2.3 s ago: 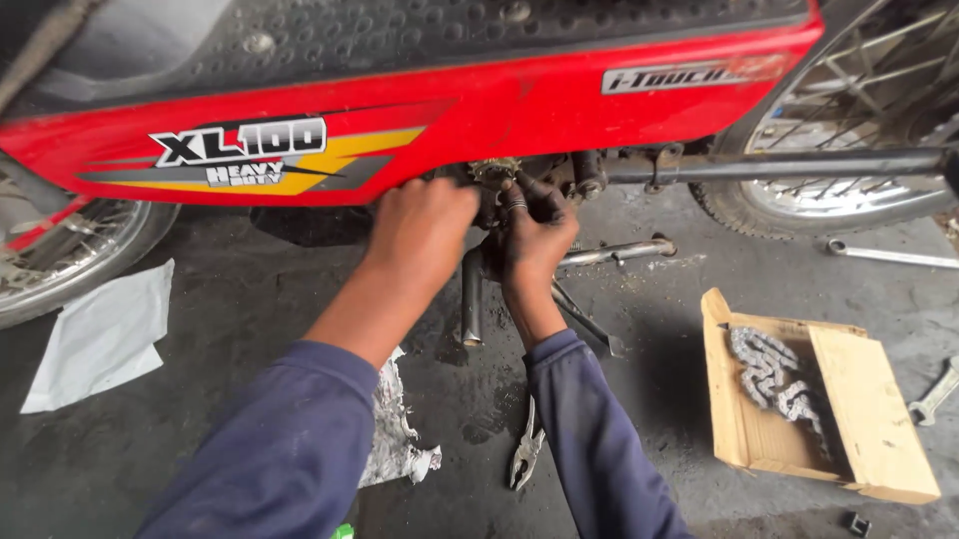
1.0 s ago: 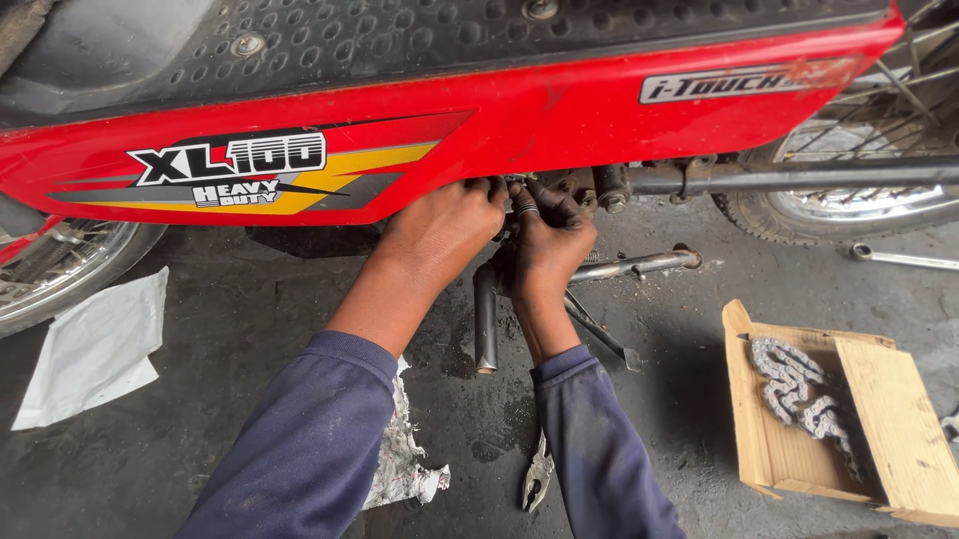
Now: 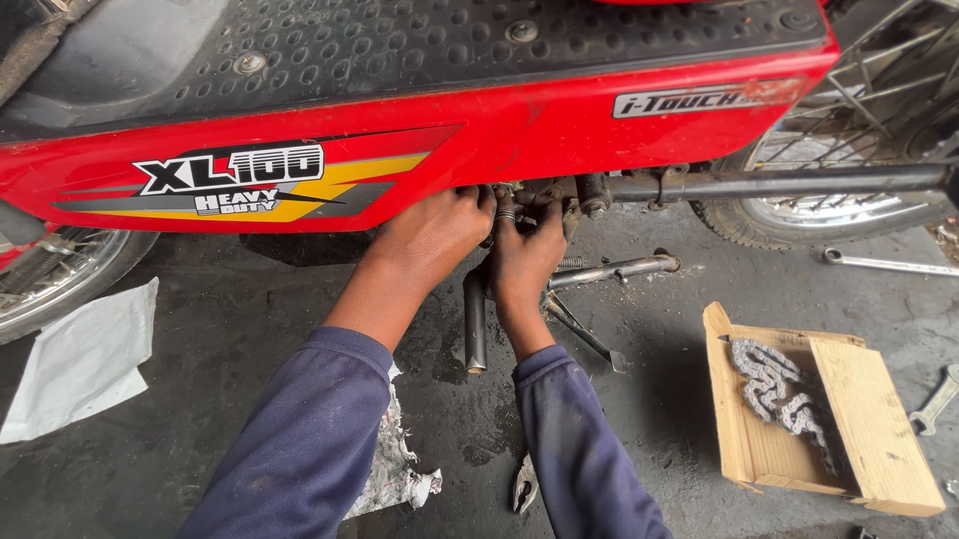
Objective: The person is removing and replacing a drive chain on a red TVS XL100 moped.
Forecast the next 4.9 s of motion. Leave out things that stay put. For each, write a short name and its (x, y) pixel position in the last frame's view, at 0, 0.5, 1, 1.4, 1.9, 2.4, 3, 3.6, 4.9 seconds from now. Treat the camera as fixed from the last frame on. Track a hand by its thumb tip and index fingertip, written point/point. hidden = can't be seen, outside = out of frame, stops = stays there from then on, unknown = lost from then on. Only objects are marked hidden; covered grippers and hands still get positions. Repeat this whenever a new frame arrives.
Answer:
right hand: (500, 196)/(516, 202) (506, 191)/(509, 211) (513, 184)/(520, 192) (521, 187)/(519, 195) (508, 188)/(516, 196) (519, 192)/(519, 207) (507, 193)/(516, 194) (530, 194)/(516, 209) (517, 189)/(520, 192)

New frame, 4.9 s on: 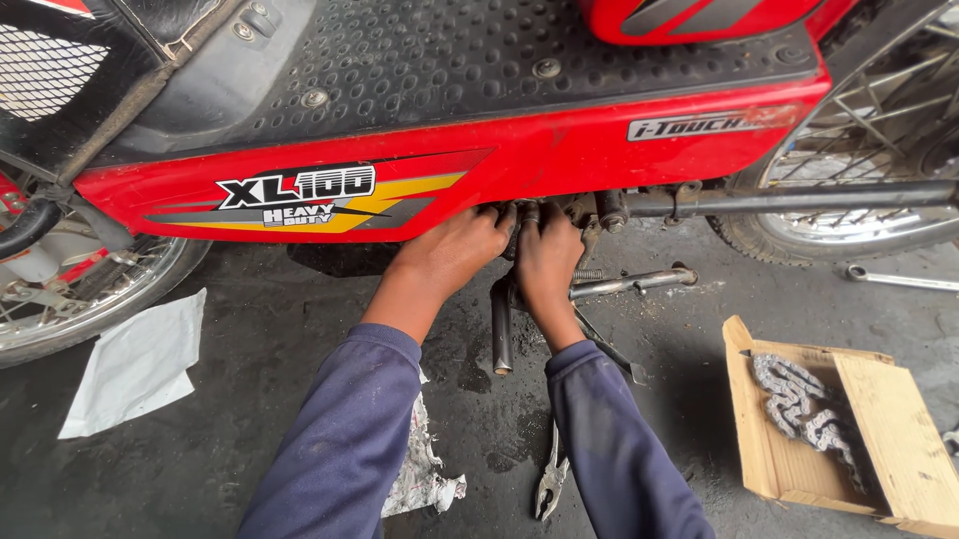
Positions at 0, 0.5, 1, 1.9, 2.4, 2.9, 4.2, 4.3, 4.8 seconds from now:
left hand: (476, 230)/(501, 207) (469, 247)/(467, 230) (460, 276)/(451, 257) (480, 274)/(475, 234) (486, 259)/(507, 189) (493, 266)/(507, 190) (489, 258)/(487, 203) (492, 256)/(480, 210) (467, 253)/(489, 189)
right hand: (533, 206)/(536, 209) (532, 207)/(524, 216) (545, 208)/(536, 222) (530, 212)/(539, 219) (546, 212)/(542, 221) (531, 209)/(536, 213) (547, 217)/(542, 220) (535, 230)/(535, 225) (486, 263)/(491, 253)

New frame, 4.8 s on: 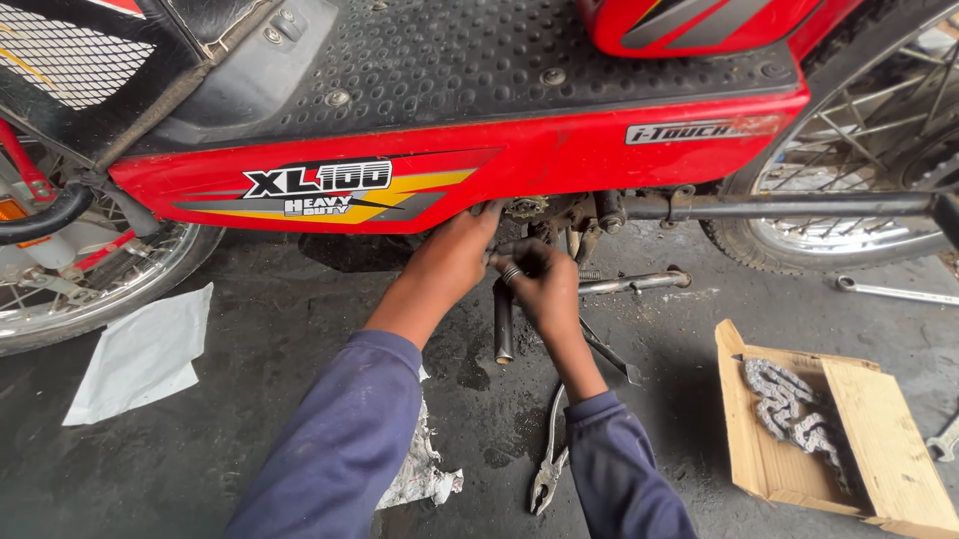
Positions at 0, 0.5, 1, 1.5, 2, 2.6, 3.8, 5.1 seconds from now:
left hand: (476, 252)/(500, 192) (486, 226)/(500, 201) (499, 229)/(493, 214) (497, 220)/(493, 201) (499, 224)/(492, 201) (498, 224)/(494, 203) (493, 227)/(490, 211) (486, 233)/(479, 209)
right hand: (495, 263)/(499, 253) (520, 224)/(529, 223) (521, 220)/(528, 222) (516, 218)/(528, 231) (532, 214)/(518, 214) (516, 217)/(508, 221) (503, 213)/(515, 226) (512, 211)/(506, 220)

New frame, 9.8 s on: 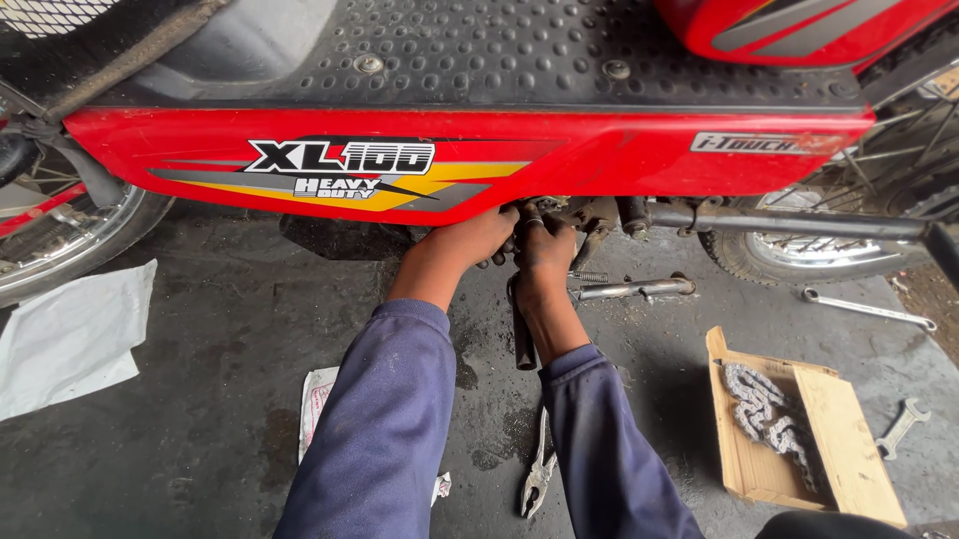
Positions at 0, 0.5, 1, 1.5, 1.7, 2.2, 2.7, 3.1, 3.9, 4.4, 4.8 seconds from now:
left hand: (509, 210)/(510, 194) (513, 210)/(507, 191) (512, 211)/(505, 218) (515, 209)/(506, 208) (515, 210)/(508, 214) (513, 211)/(509, 213) (516, 220)/(512, 218) (511, 219)/(506, 202) (512, 220)/(505, 214) (511, 220)/(502, 216) (508, 218)/(505, 203)

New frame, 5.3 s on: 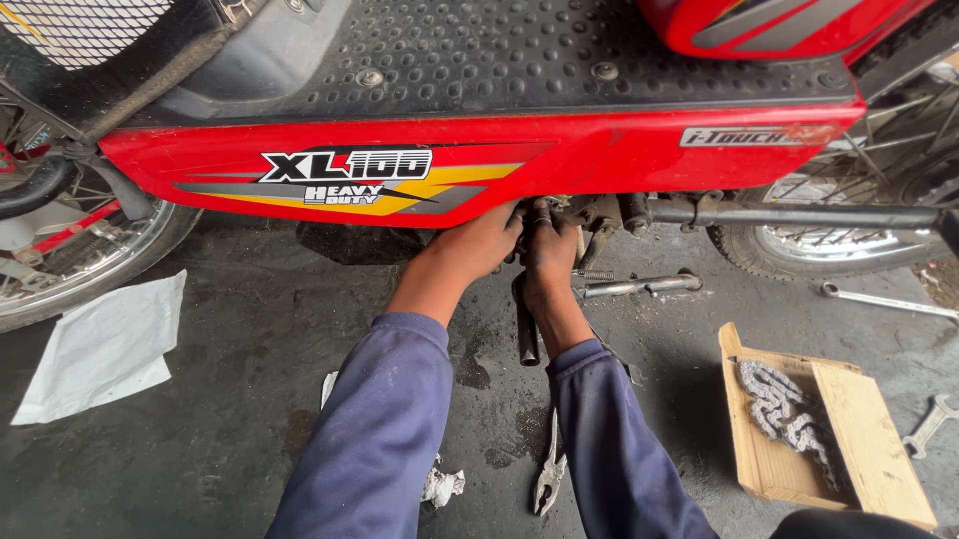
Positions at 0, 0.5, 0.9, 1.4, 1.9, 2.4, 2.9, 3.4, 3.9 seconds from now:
left hand: (522, 219)/(521, 194) (517, 216)/(510, 197) (516, 217)/(508, 201) (514, 216)/(504, 202) (507, 205)/(500, 191) (506, 174)/(510, 164) (509, 161)/(507, 153) (501, 173)/(501, 163) (511, 177)/(511, 163)
right hand: (541, 200)/(525, 213) (535, 202)/(523, 215) (532, 203)/(522, 214) (537, 217)/(527, 222) (573, 231)/(562, 219) (568, 235)/(564, 230) (571, 218)/(566, 209) (575, 200)/(571, 192) (536, 217)/(541, 211)

